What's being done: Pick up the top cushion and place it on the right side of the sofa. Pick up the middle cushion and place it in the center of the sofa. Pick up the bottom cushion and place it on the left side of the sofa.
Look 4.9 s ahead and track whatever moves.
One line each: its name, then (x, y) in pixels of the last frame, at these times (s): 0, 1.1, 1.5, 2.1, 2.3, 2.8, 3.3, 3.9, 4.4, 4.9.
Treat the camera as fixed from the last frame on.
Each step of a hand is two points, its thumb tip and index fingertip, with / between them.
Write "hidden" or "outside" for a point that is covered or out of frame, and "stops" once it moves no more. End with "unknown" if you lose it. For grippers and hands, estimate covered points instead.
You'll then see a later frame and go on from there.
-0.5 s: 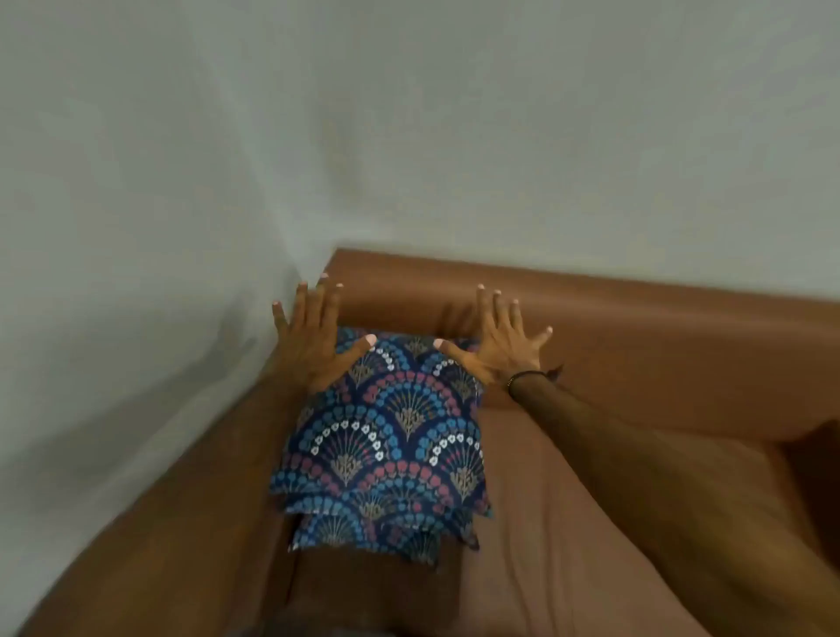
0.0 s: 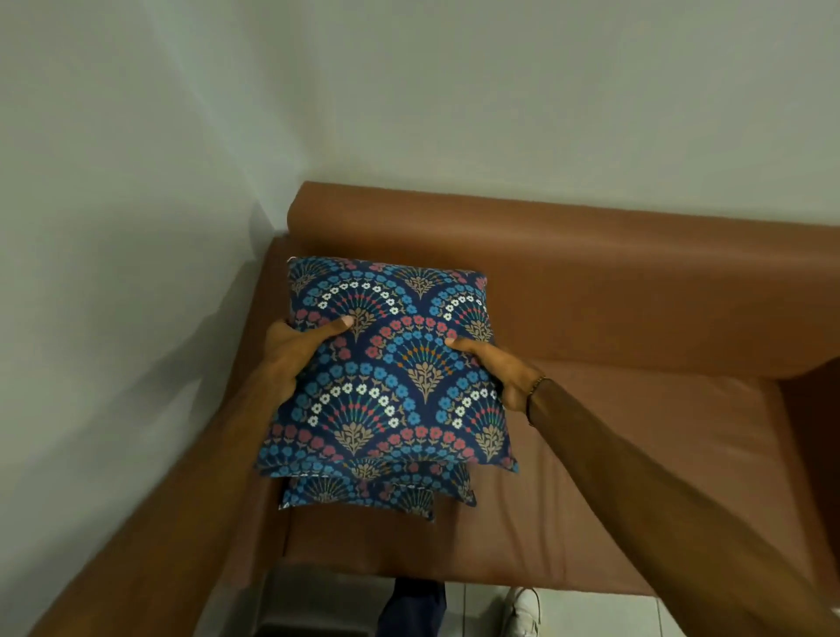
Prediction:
blue fan-patterned cushion: (387, 368) (781, 362) (771, 376) stops
blue fan-patterned cushion: (427, 482) hidden hidden (403, 405) (400, 403) (576, 343) (592, 356) stops
blue fan-patterned cushion: (354, 496) (354, 496) (354, 496) (354, 496) (354, 496) (354, 496) (354, 496) (375, 427) (381, 330) (361, 331)
left hand: (362, 321)/(321, 319) (765, 398)/(724, 356) unknown
right hand: (450, 344)/(457, 345) (832, 402)/outside unknown

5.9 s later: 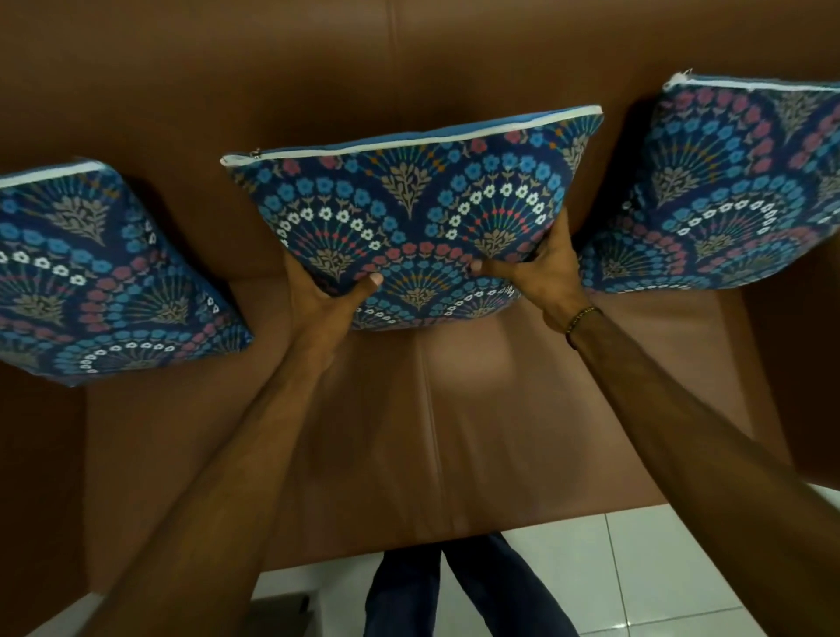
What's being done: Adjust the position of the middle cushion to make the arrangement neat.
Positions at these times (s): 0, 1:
blue fan-patterned cushion: (728, 190) (705, 185)
blue fan-patterned cushion: (417, 223) (508, 220)
left hand: (377, 277)/(297, 236) (724, 208)/(639, 151)
right hand: (470, 270)/(527, 207) (821, 198)/outside

